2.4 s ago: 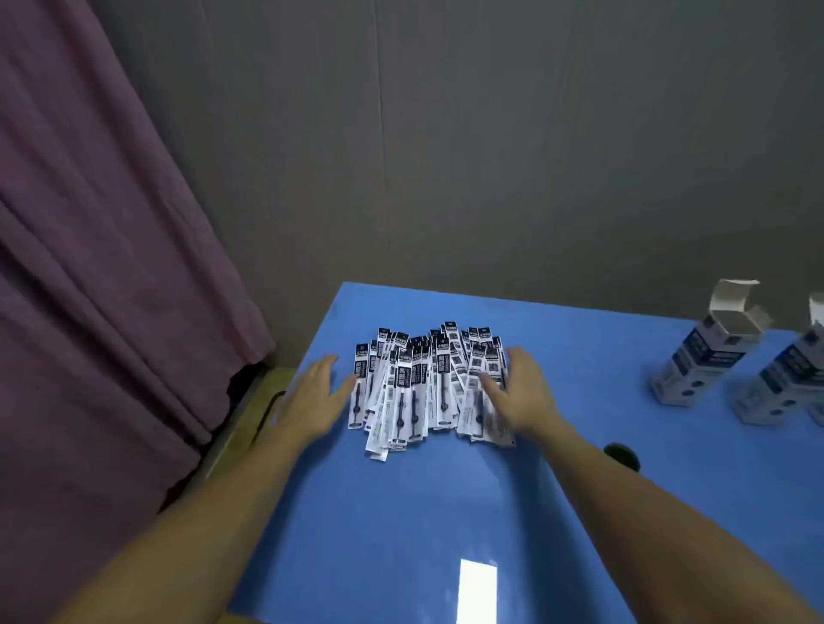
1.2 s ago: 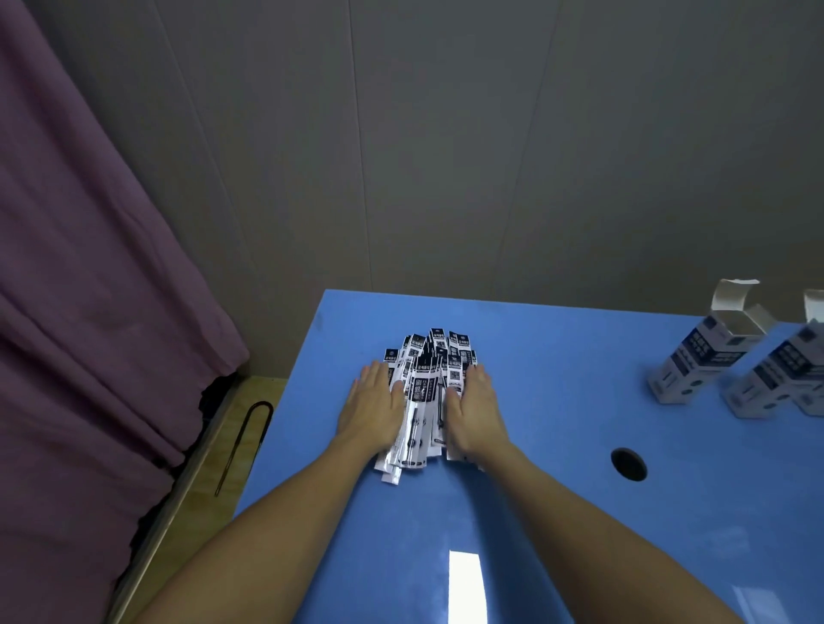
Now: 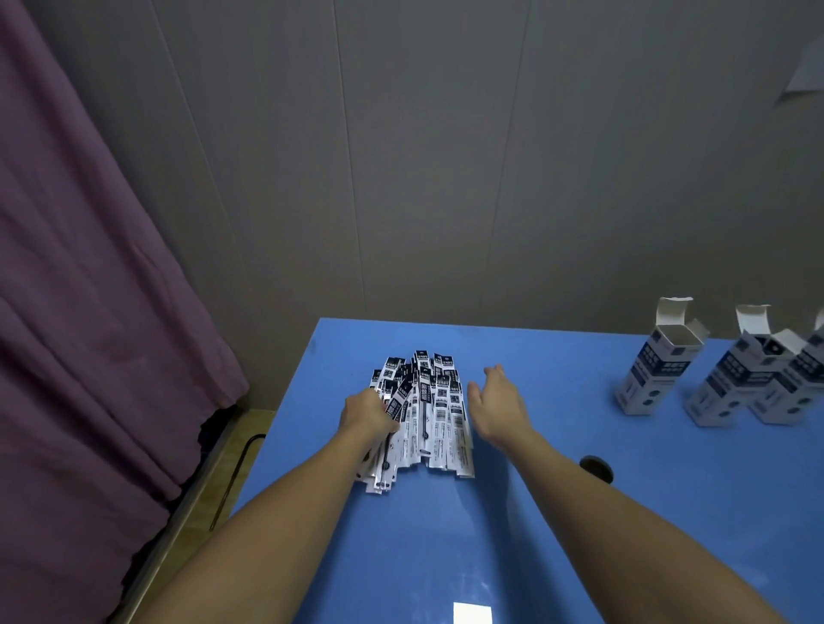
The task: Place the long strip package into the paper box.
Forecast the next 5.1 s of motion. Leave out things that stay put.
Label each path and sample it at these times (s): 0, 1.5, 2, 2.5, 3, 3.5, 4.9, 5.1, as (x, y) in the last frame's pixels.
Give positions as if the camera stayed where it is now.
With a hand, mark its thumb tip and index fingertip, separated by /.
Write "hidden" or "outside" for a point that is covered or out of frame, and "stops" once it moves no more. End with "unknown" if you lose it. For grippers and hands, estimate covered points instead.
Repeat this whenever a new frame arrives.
open white and navy paper box: (659, 364) (659, 364) (659, 364) (659, 364) (652, 365) (714, 397) (805, 417) (801, 416)
pair of black and white strip packages: (394, 405) (424, 371) (518, 379) (577, 363) (573, 352) (751, 336) outside outside
left hand: (397, 426)/(382, 418) (441, 379)/(413, 364) (529, 378)/(517, 369) (587, 365)/(578, 353) (576, 355)/(579, 337) (755, 356)/(773, 316) outside outside
right hand: (474, 383)/(490, 370) (521, 382)/(531, 395) (626, 439)/(649, 408) (673, 410)/(700, 383) (648, 378)/(652, 350) (706, 423)/(708, 387) (787, 453)/(793, 405) (784, 454)/(790, 406)

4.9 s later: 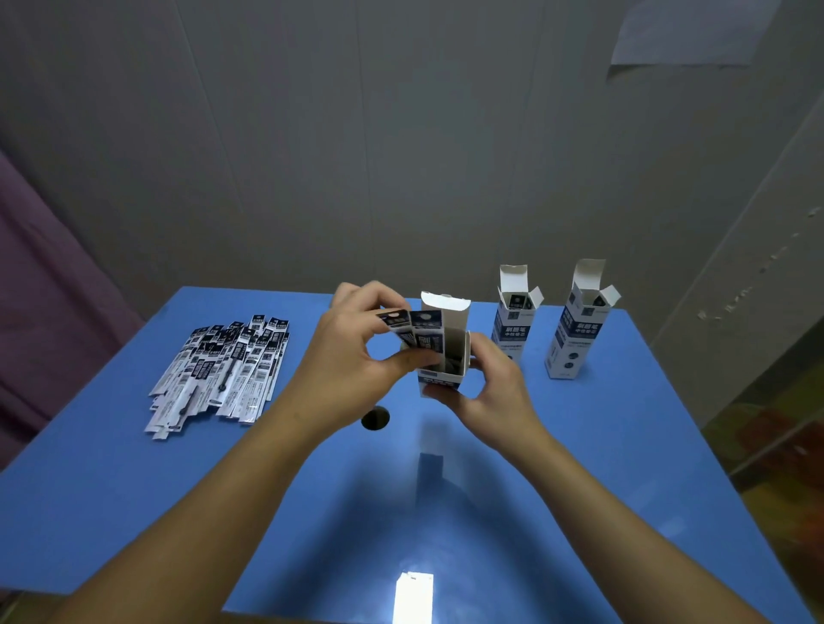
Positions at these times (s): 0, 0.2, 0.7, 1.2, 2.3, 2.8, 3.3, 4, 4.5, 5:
open white and navy paper box: (445, 352) (445, 352) (450, 354) (475, 379) (467, 388) stops
black and white long strip package: hidden hidden hidden hidden hidden hidden hidden hidden (185, 360) (294, 354)
left hand: (434, 352)/(428, 332) (439, 364)/(431, 344) (451, 374)/(446, 344) (390, 353)/(397, 343) (311, 388)/(312, 368) (183, 419)/(178, 402) (147, 397)/(150, 395) (191, 389)/(169, 388) (185, 365)/(171, 360) (293, 356)/(288, 355)
right hand: (424, 383)/(436, 342) (424, 384)/(436, 343) (431, 388)/(444, 345) (461, 401)/(470, 362) (387, 439)/(386, 416) (322, 399)/(321, 379) (261, 388)/(269, 371) (265, 367)/(274, 352) (270, 380)/(279, 365) (360, 419)/(376, 403)

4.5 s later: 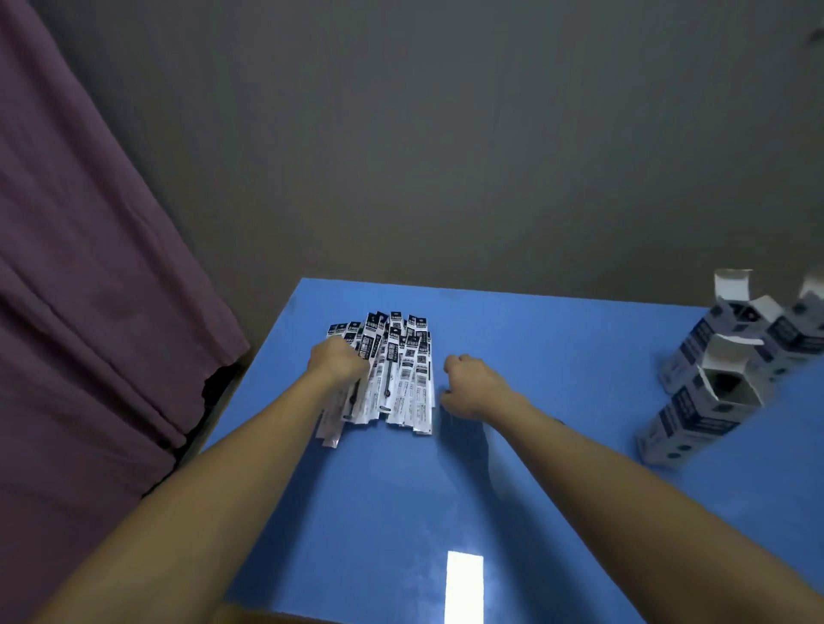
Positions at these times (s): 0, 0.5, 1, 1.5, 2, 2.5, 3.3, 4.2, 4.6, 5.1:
open white and navy paper box: (695, 414) (695, 414) (695, 414) (695, 414) (695, 414) (689, 387) (718, 390) (720, 390) (706, 407) (696, 408)
black and white long strip package: (357, 364) (485, 364) (582, 433) (589, 431) (585, 392) (653, 381) outside hidden hidden hidden
left hand: (353, 369)/(347, 365) (483, 365)/(480, 365) (575, 433)/(576, 438) (590, 432)/(582, 438) (589, 397)/(585, 390) (657, 394)/(662, 382) outside (785, 375)/(779, 338) (714, 387)/(720, 365) (648, 450)/(633, 430)
right hand: (449, 388)/(449, 371) (570, 440)/(577, 420) (761, 556)/(752, 517) (769, 507)/(761, 453) (721, 464)/(697, 397) (700, 429)/(686, 389) (725, 424)/(707, 378) (729, 423)/(712, 382) (712, 434)/(698, 398) (716, 461)/(720, 428)

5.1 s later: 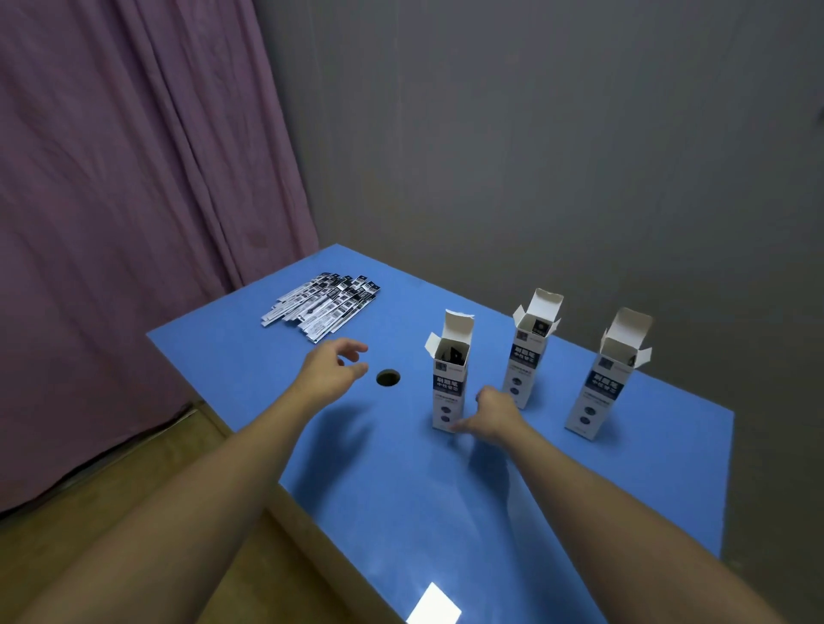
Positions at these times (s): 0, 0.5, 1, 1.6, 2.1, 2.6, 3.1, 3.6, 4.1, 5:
white barcoded strip packages: hidden hidden hidden hidden hidden (297, 279) (296, 280) (287, 273) (282, 259) (327, 320)
left hand: (364, 362)/(367, 350) (302, 379)/(293, 364) (209, 360)/(209, 338) (210, 316)/(214, 310) (248, 288)/(251, 292) (299, 283)/(287, 282) (287, 282)/(289, 282) (277, 276)/(276, 274) (279, 267)/(275, 267) (315, 326)/(317, 328)
right hand: (450, 426)/(477, 411) (382, 412)/(390, 386) (310, 369)/(320, 356) (285, 329)/(299, 316) (321, 292)/(324, 286) (340, 284)/(350, 276) (347, 280)/(356, 271) (343, 282)/(352, 273) (324, 291)/(332, 287) (352, 402)/(369, 402)

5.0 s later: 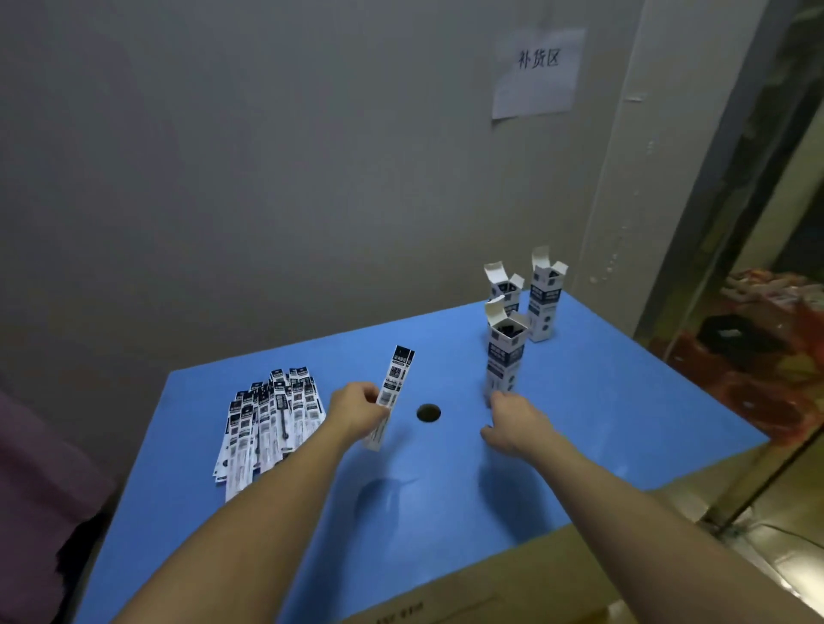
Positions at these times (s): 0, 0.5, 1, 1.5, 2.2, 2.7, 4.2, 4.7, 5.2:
open white and navy paper box: (503, 355) (503, 355) (503, 355) (503, 355) (505, 338) (506, 343) (502, 362) (495, 374) (495, 374)
white barcoded strip packages: (390, 394) (450, 382) (452, 365) (443, 350) (480, 290) (548, 281) hidden hidden hidden
left hand: (381, 410)/(384, 410) (448, 399)/(452, 395) (454, 378)/(457, 373) (447, 362)/(448, 356) (497, 304)/(489, 298) (557, 294)/(558, 282) (495, 393)/(492, 373) (485, 428)/(472, 420) (470, 483)/(435, 476)
right hand: (487, 424)/(494, 413) (611, 419)/(609, 399) (588, 386)/(581, 369) (518, 371)/(505, 340) (522, 353)/(506, 332) (523, 358)/(506, 336) (516, 369)/(507, 349) (562, 408)/(551, 393) (500, 413)/(478, 398)

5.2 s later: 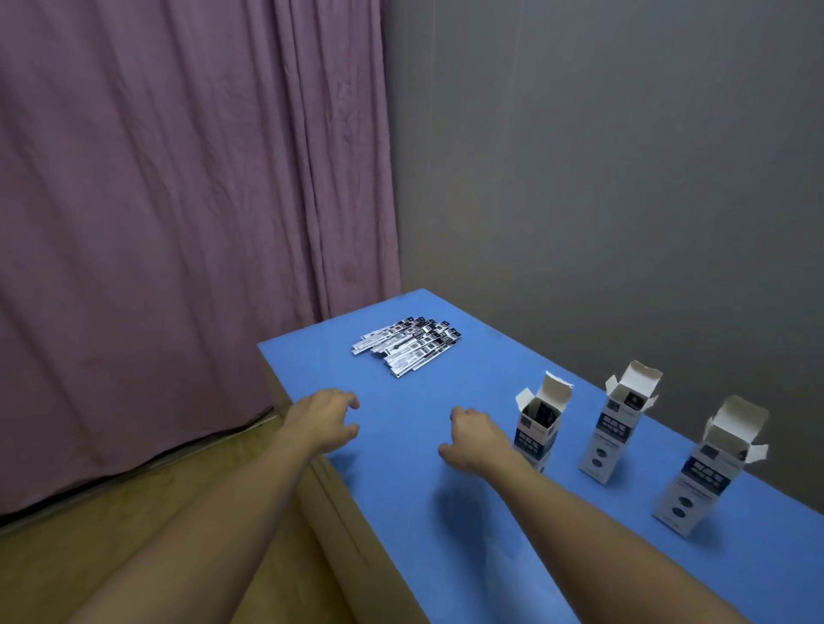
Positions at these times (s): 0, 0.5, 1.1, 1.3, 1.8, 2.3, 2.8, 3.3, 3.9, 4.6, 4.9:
black and white long strip package: hidden hidden hidden hidden hidden hidden (400, 329) (402, 336) (391, 325) (400, 319) (414, 350)
left hand: (357, 419)/(358, 399) (301, 377)/(303, 363) (316, 342)/(320, 341) (345, 331)/(354, 325) (380, 326)/(387, 325) (413, 338)/(404, 332) (397, 333)/(396, 331) (399, 341)/(398, 333) (390, 330)/(391, 323) (395, 326)/(398, 318) (407, 356)/(413, 348)
right hand: (444, 441)/(455, 422) (387, 389)/(398, 379) (377, 362)/(388, 354) (383, 351)/(393, 347) (406, 353)/(415, 350) (420, 351)/(431, 348) (424, 353)/(435, 348) (425, 355)/(434, 351) (418, 351)/(428, 347) (412, 358)/(429, 355) (428, 396)/(446, 395)

